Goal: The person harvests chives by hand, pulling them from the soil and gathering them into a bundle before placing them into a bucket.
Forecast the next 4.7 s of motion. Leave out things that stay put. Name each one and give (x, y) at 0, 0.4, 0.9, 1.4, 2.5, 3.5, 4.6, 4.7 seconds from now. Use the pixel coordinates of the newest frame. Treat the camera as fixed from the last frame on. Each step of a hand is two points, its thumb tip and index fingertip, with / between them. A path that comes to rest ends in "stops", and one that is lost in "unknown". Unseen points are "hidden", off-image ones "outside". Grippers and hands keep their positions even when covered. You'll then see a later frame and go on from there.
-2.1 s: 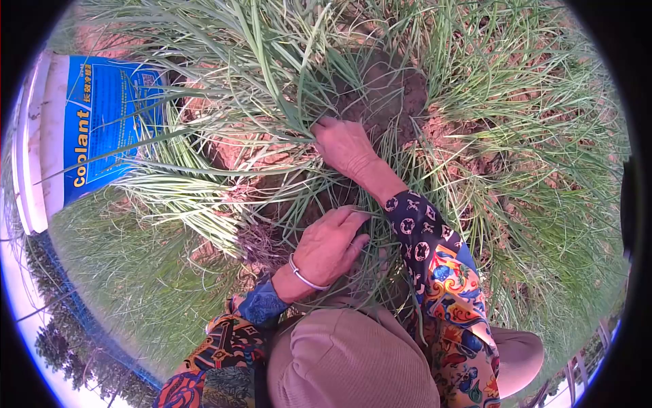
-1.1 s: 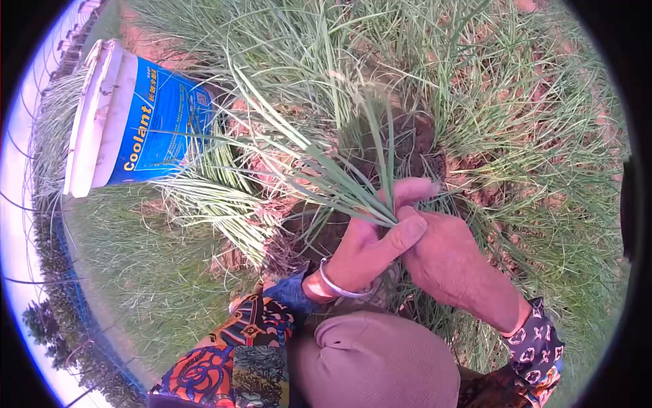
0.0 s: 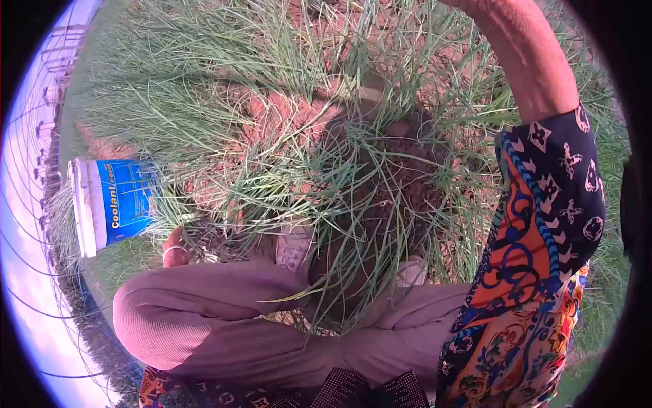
bunch of green chives: hidden hidden hidden (386, 101) (380, 110) (403, 101) (347, 128) (346, 128)
left hand: (174, 233)/(169, 241) (72, 208)/(83, 191) (264, 332)/(236, 293) (264, 343)/(236, 298) (275, 340)/(267, 299) (273, 334)/(262, 293) (274, 348)/(269, 306) (270, 351)/(265, 310)
right hand: (295, 256)/(294, 242) (327, 242)/(328, 237) (418, 205)/(419, 201) (350, 156)/(331, 119) (388, 140)/(392, 140) (409, 124)/(408, 118) (344, 167)/(354, 172) (348, 163)/(356, 162)

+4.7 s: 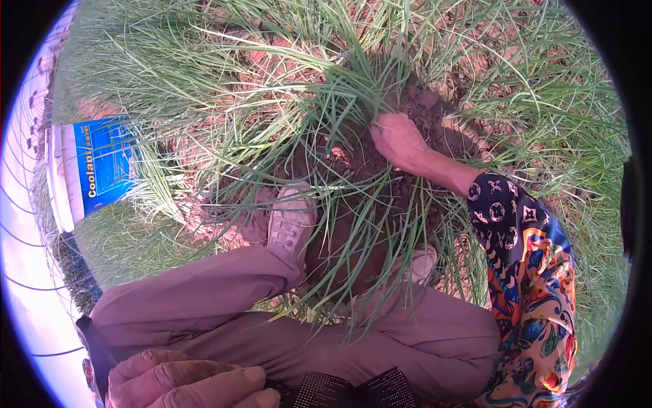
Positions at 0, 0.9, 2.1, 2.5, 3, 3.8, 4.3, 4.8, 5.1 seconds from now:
bunch of green chives: (375, 90) (379, 76) (356, 79) (423, 47) (374, 76) (398, 69) (391, 68) (368, 69) (363, 80)
left hand: outside/(267, 396) (300, 177)/(312, 165) (333, 175)/(366, 130) (311, 201)/(317, 185) (296, 207)/(308, 194) (303, 204)/(309, 192) (304, 206)/(313, 193) (305, 204)/(311, 192) (302, 193)/(305, 182)
right hand: (372, 131)/(381, 132) (382, 112)/(380, 113) (324, 182)/(320, 169) (412, 70)/(408, 73) (363, 120)/(366, 115) (385, 103)/(390, 100) (383, 100)/(393, 101) (359, 111)/(362, 107) (350, 123)/(357, 119)

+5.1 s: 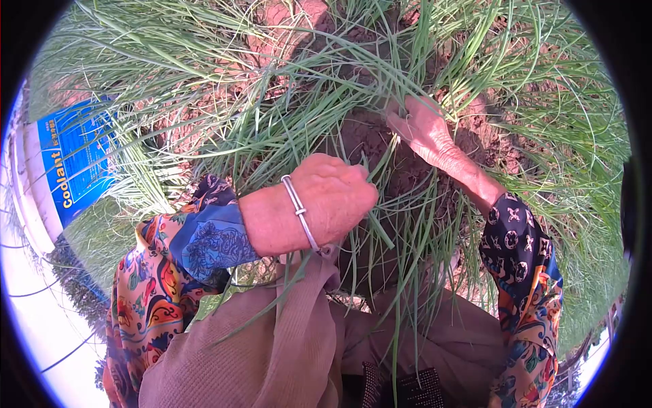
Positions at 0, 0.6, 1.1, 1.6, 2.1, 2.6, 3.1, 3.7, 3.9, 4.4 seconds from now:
bunch of green chives: (414, 73) (391, 75) (367, 71) (355, 61) (396, 13) (75, 188) hidden hidden hidden hidden
bunch of green chives: hidden hidden hidden hidden hidden hidden hidden hidden (384, 127) (366, 151)
left hand: (350, 211)/(353, 199) (310, 147)/(325, 102) (313, 123)/(338, 73) (297, 91)/(318, 59) (327, 120)/(316, 41) (51, 195)/(62, 179) (123, 205)/(112, 204) (295, 232)/(300, 215) (344, 219)/(360, 202) (343, 255)/(364, 244)
right hand: (390, 118)/(394, 111) (371, 123)/(370, 119) (355, 110)/(365, 104) (342, 107)/(351, 99) (346, 29)/(346, 40) (374, 94)/(360, 87) (353, 106)/(366, 93) (418, 81)/(413, 86) (409, 149)/(401, 147) (378, 174)/(386, 168)

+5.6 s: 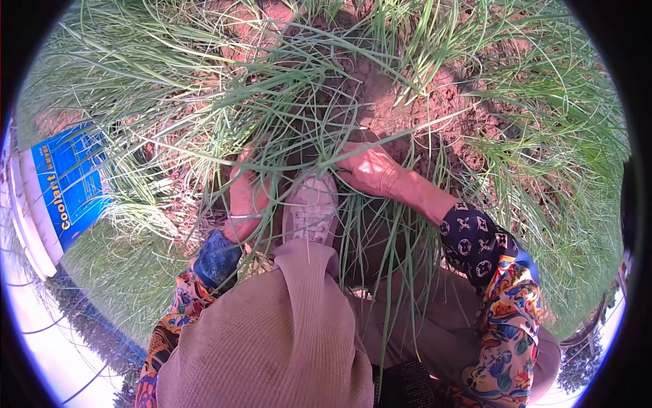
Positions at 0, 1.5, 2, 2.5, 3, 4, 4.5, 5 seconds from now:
bunch of green chives: (321, 138) (298, 93) (298, 104) (287, 110) (284, 106) (338, 21) (314, 40) (270, 43)
left hand: (278, 167)/(266, 139) (278, 146)/(272, 129) (272, 145)/(268, 134) (270, 147)/(268, 137) (266, 159)/(266, 145) (227, 117)/(226, 91) (232, 181)/(230, 168) (244, 188)/(246, 176)
right hand: (341, 176)/(337, 165) (307, 125)/(299, 117) (305, 133)/(305, 128) (296, 137)/(295, 125) (294, 133)/(294, 121) (330, 45)/(319, 35) (295, 95)/(293, 98) (275, 64)/(277, 63)

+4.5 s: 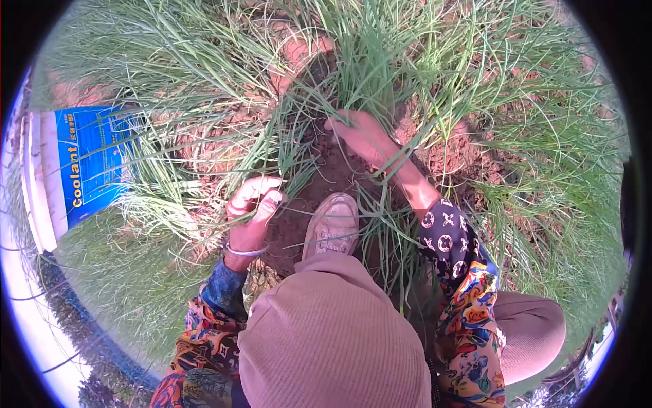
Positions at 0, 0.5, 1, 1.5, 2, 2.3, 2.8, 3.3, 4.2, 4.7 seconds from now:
bunch of green chives: (362, 82) (321, 75) (293, 118) (300, 97) (279, 103) (275, 103) (272, 101) (291, 93) hidden hidden
left hand: (276, 195)/(276, 183) (286, 203)/(288, 193) (287, 205)/(291, 193) (284, 198)/(283, 185) (272, 165)/(263, 158) (270, 163)/(262, 157) (268, 172)/(266, 162) (263, 171)/(255, 160) (276, 196)/(264, 172) (197, 202)/(181, 178)
right hand: (339, 128)/(334, 130) (322, 96)/(323, 95) (307, 147)/(307, 137) (296, 133)/(299, 131) (289, 140)/(302, 147) (290, 140)/(290, 130) (280, 135)/(281, 121) (287, 125)/(289, 122) (141, 194)/(145, 159) (348, 129)/(357, 130)

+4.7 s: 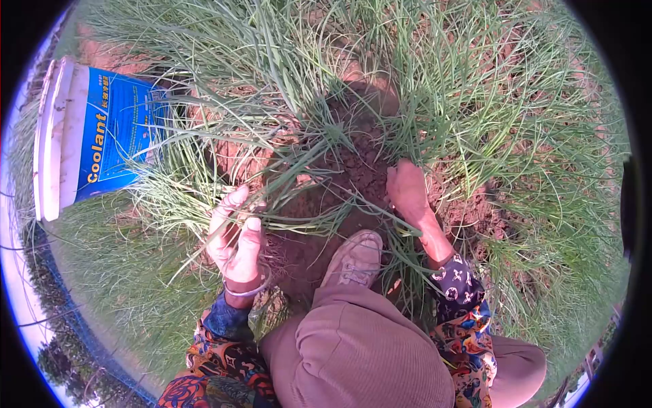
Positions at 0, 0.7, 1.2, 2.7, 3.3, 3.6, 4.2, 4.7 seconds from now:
bunch of green chives: (405, 143) (361, 134) (399, 145) (387, 129) (412, 140) (388, 113) (347, 113) (375, 93)
left hand: (251, 219)/(235, 190) (201, 252)/(175, 214) (301, 273)/(277, 214) (383, 250)/(386, 232) (350, 185)/(348, 156) (346, 201)/(343, 176) (340, 182)/(326, 153) (324, 190)/(309, 155)
right hand: (387, 172)/(393, 175) (347, 163)/(353, 160) (381, 173)/(380, 169) (372, 147)/(380, 152) (388, 149)/(380, 149) (359, 136)/(366, 128) (340, 133)/(339, 122) (360, 108)/(361, 112)

